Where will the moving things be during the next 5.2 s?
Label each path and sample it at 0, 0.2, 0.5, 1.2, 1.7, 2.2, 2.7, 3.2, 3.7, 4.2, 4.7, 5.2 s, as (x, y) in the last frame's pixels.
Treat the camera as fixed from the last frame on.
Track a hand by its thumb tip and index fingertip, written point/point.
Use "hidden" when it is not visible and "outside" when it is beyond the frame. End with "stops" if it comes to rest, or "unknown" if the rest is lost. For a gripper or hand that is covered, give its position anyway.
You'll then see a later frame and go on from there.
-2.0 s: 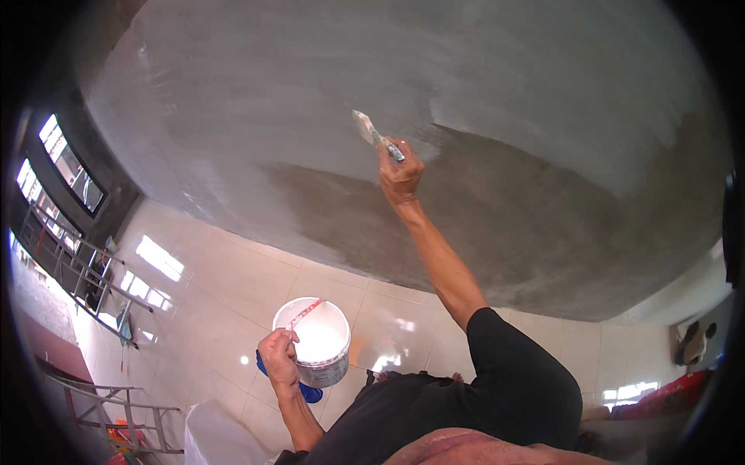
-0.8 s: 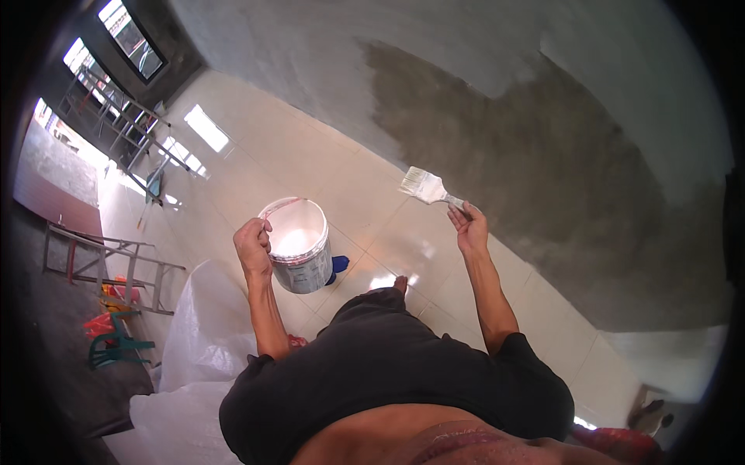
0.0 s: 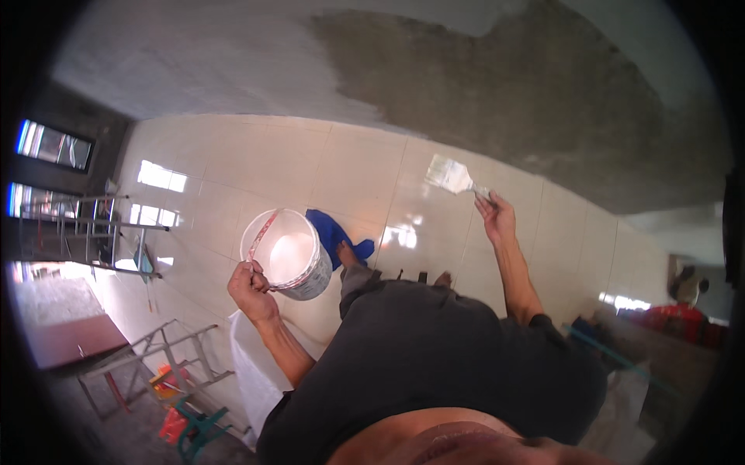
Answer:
wide paintbrush: (459, 179) (426, 180) (413, 189) (528, 220) (543, 192) (564, 152) (576, 123) (584, 122) (583, 118) (573, 104) (568, 108) (565, 108)
white paint bucket: (287, 255) (278, 233) (278, 215) (337, 202) (341, 199) (360, 181) (398, 194) (385, 182) (390, 191) (400, 208) (393, 184) (412, 193)
left hand: (244, 265)/(257, 271) (240, 242)/(252, 251) (237, 216)/(248, 228) (256, 170)/(269, 176) (265, 180)/(279, 191) (258, 180)/(282, 186) (277, 190)/(303, 195) (275, 183)/(300, 186) (282, 192)/(308, 196) (299, 206)/(321, 214) (310, 180)/(331, 193) (329, 171)/(353, 188)
right hand: (494, 195)/(490, 193) (464, 192)/(461, 192) (451, 204)/(448, 204) (552, 250)/(547, 247) (577, 229)/(573, 225) (601, 182)/(598, 180) (615, 146)/(609, 143) (629, 150)/(622, 146) (627, 148)/(619, 141) (617, 131)/(610, 125) (611, 134)/(605, 131) (610, 138)/(606, 135)

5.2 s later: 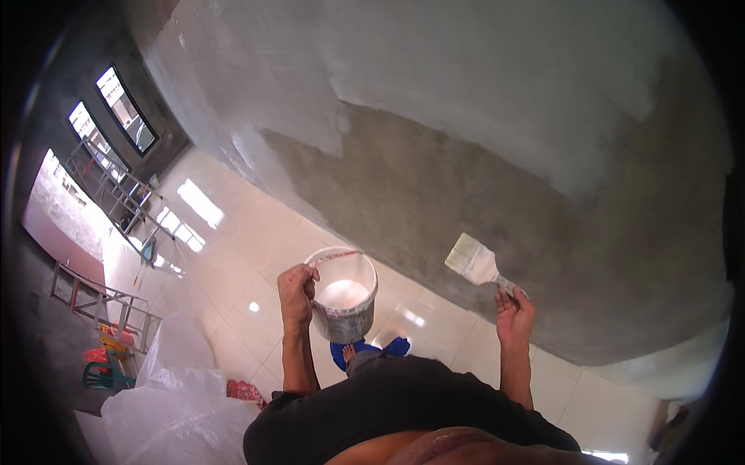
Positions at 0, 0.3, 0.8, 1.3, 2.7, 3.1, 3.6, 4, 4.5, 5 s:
wide paintbrush: (482, 266) (475, 262) (470, 270) (473, 271) (360, 274) (361, 271) (358, 279) (361, 280) (363, 273) (359, 279)
white paint bucket: (342, 293) (331, 303) (327, 305) (337, 304) (346, 272) (342, 275) stops
left hand: (307, 268)/(315, 280) (302, 271)/(310, 286) (320, 269)/(324, 283) (321, 268)/(325, 282) (339, 240)/(339, 255) (340, 239)/(340, 256) stops
right hand: (517, 289)/(515, 287) (517, 290)/(515, 289) (505, 311)/(502, 309) (506, 314)/(499, 310) (377, 290)/(378, 276) (381, 288)/(377, 272) (376, 290)/(368, 279) (376, 288)/(370, 279) (373, 283)/(375, 272) (370, 289)/(369, 277)

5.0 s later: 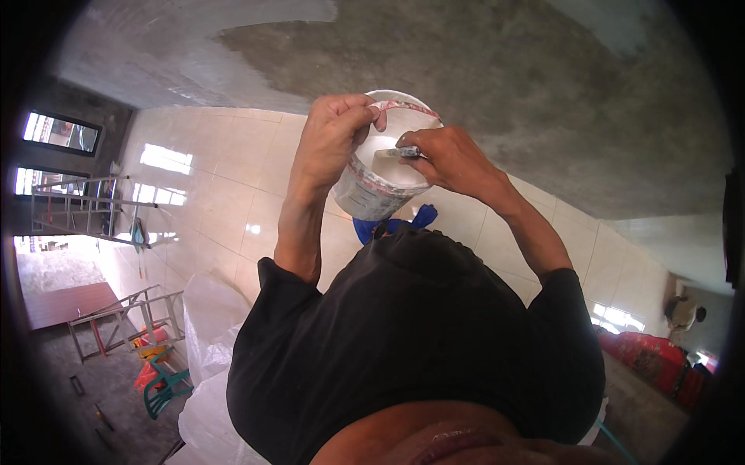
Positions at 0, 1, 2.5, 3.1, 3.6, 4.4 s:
wide paintbrush: (393, 153) (414, 141) (409, 122) (404, 147) (409, 124) (400, 120)
right hand: (409, 162)/(405, 148) (432, 146)/(435, 133) (424, 137)/(426, 121) (431, 133)/(429, 134) (423, 135)/(426, 121) (419, 131)/(420, 120)

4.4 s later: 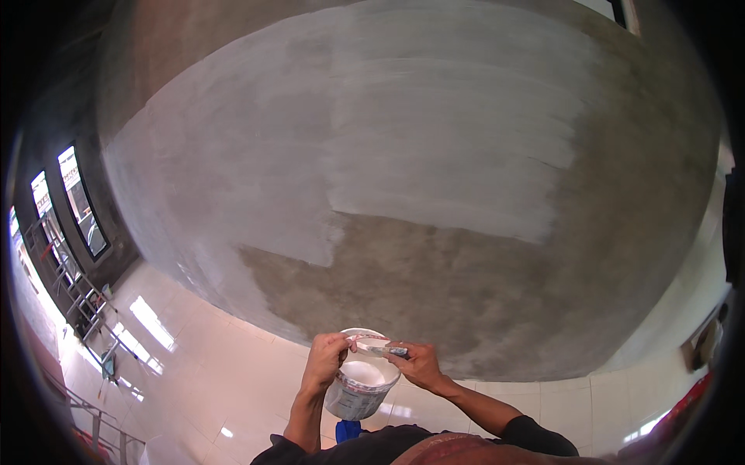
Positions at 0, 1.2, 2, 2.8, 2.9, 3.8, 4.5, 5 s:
wide paintbrush: (375, 349) (375, 354) (382, 349) (367, 365) stops

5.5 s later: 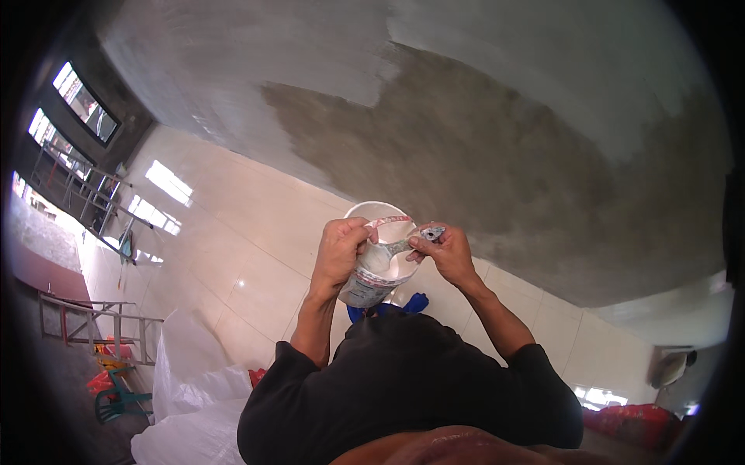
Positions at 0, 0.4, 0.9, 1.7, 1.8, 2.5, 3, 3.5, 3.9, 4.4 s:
wide paintbrush: (389, 250) (396, 237) (393, 245) (398, 245) (396, 245) (395, 249) (396, 242) (401, 243) (399, 249) (412, 234)
white paint bucket: (378, 256) (383, 261) (380, 265) (377, 266) (378, 266) (378, 261) (376, 262) (377, 257) (395, 254) (403, 253)
left hand: (368, 227)/(374, 243) (366, 225)/(371, 241) (361, 223)/(367, 238) (363, 220)/(367, 234) (364, 218)/(368, 232) (368, 223)/(373, 237) (372, 223)/(376, 237) (376, 227)/(381, 240) (378, 221)/(381, 235) (376, 215)/(379, 228)
right hand: (413, 239)/(412, 238) (413, 238)/(415, 230) (415, 242)/(414, 238) (430, 240)/(427, 239) (429, 238)/(426, 238) (427, 241)/(425, 241) (426, 235)/(424, 232) (429, 239)/(428, 238) (421, 241)/(421, 244) (420, 244)/(425, 232)

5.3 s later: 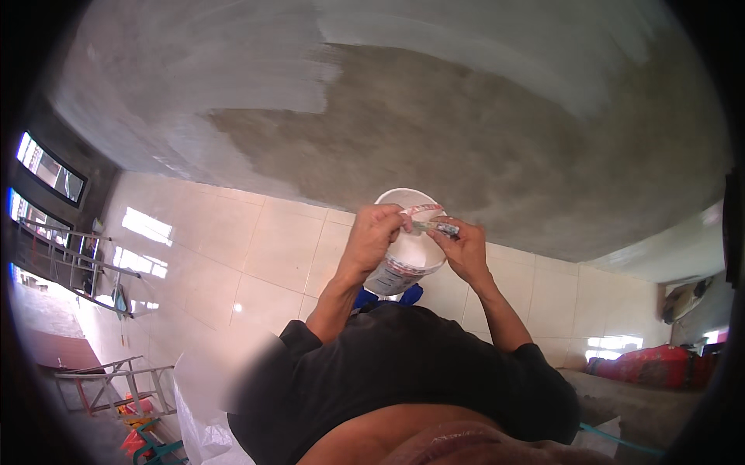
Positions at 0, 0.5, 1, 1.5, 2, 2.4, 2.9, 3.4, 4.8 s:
wide paintbrush: (421, 226) (417, 216) (389, 191) (380, 216) (390, 194) (367, 213) (376, 198) (469, 155) (419, 74)
white paint bucket: (405, 243) (380, 222) (365, 210) (372, 211) (365, 215) (350, 215) (353, 221) (350, 221) (332, 225)
left hand: (402, 217)/(407, 232) (393, 201)/(394, 217) (359, 178)/(362, 198) (345, 183)/(351, 200) (350, 182)/(355, 197) (348, 181)/(349, 198) (343, 181)/(347, 196) (325, 186)/(332, 196) (293, 192)/(300, 202)
right hand: (432, 232)/(436, 223) (430, 221)/(436, 217) (401, 204)/(408, 196) (405, 205)/(405, 208) (399, 206)/(404, 196) (392, 206)/(393, 206) (385, 213)/(390, 202) (492, 179)/(495, 172) (406, 93)/(414, 89)

